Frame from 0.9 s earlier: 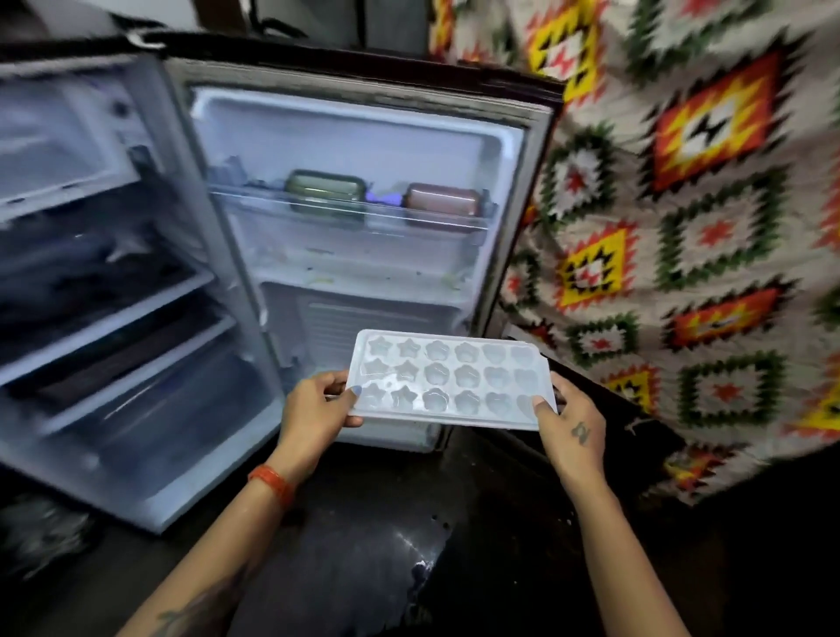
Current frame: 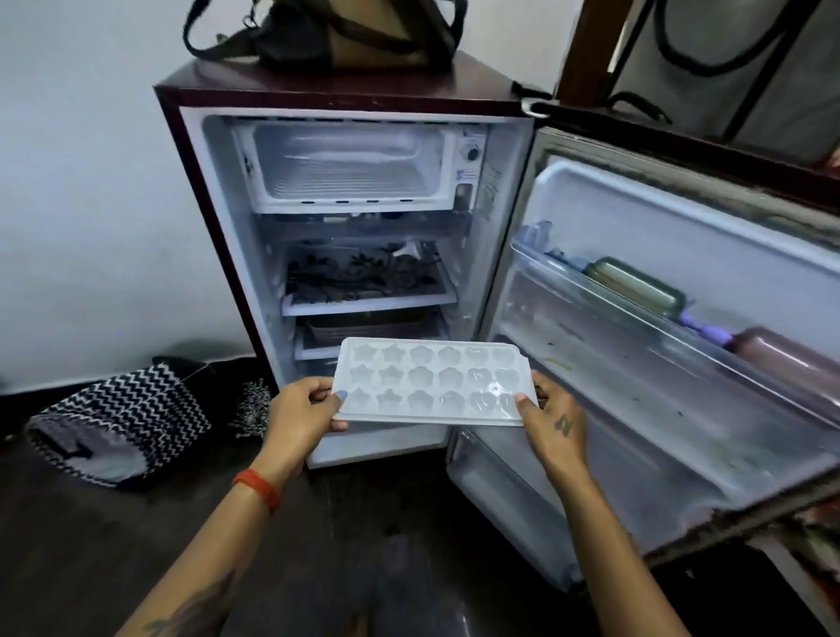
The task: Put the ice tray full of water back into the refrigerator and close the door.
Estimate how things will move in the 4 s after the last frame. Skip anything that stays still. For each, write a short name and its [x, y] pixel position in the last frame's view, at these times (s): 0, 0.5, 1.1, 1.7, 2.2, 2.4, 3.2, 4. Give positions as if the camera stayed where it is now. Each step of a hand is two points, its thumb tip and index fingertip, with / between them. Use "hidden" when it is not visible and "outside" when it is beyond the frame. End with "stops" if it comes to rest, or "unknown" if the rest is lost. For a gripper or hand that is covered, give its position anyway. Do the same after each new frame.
white plastic ice tray: [433, 381] [375, 304] [364, 230] [353, 181] [352, 173] [353, 174] [363, 176] [363, 176]
left hand: [341, 392]/[345, 387] [295, 314]/[299, 309] [293, 241]/[295, 239] [291, 189]/[292, 187] [295, 181]/[294, 188] [297, 180]/[294, 188] [320, 183]/[298, 174] [369, 270]/[353, 257]
right hand: [519, 398]/[511, 377] [450, 311]/[447, 293] [426, 229]/[426, 217] [407, 181]/[407, 180] [403, 171]/[405, 178] [403, 173]/[406, 181] [397, 168]/[411, 162] [408, 268]/[423, 256]

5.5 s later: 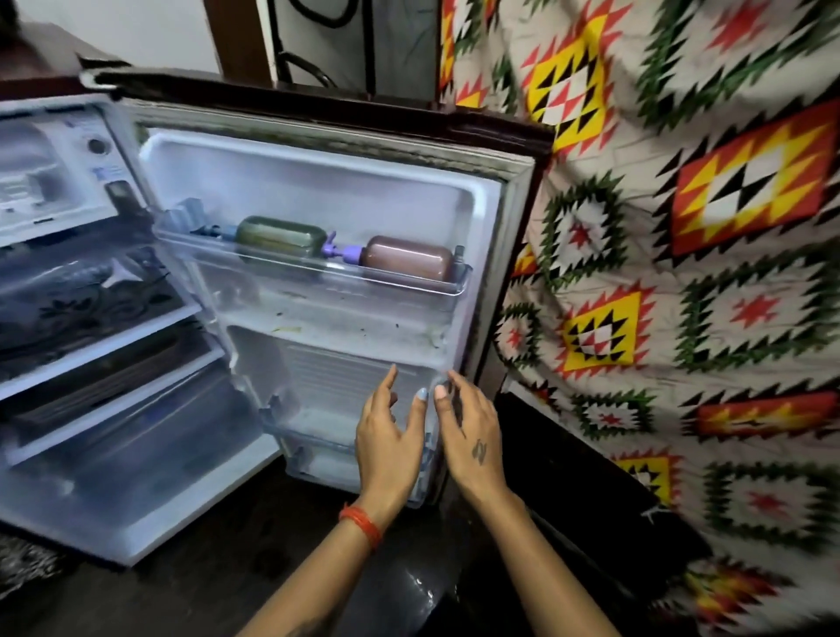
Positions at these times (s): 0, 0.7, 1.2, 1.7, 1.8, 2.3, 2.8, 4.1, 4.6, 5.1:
maroon refrigerator door: [335, 296] [335, 296] [355, 308] [337, 331] [331, 337] [228, 403] [114, 400] outside outside outside
left hand: [423, 391]/[395, 362] [496, 319]/[449, 308] [487, 327]/[443, 317] [435, 394]/[386, 387] [416, 414]/[361, 407] [262, 557]/[181, 545] [28, 605]/outside outside outside outside
right hand: [437, 391]/[446, 366] [522, 282]/[515, 275] [515, 277]/[504, 268] [471, 357]/[472, 344] [451, 390]/[455, 367] [338, 463]/[349, 412] [87, 550]/[119, 468] outside outside outside

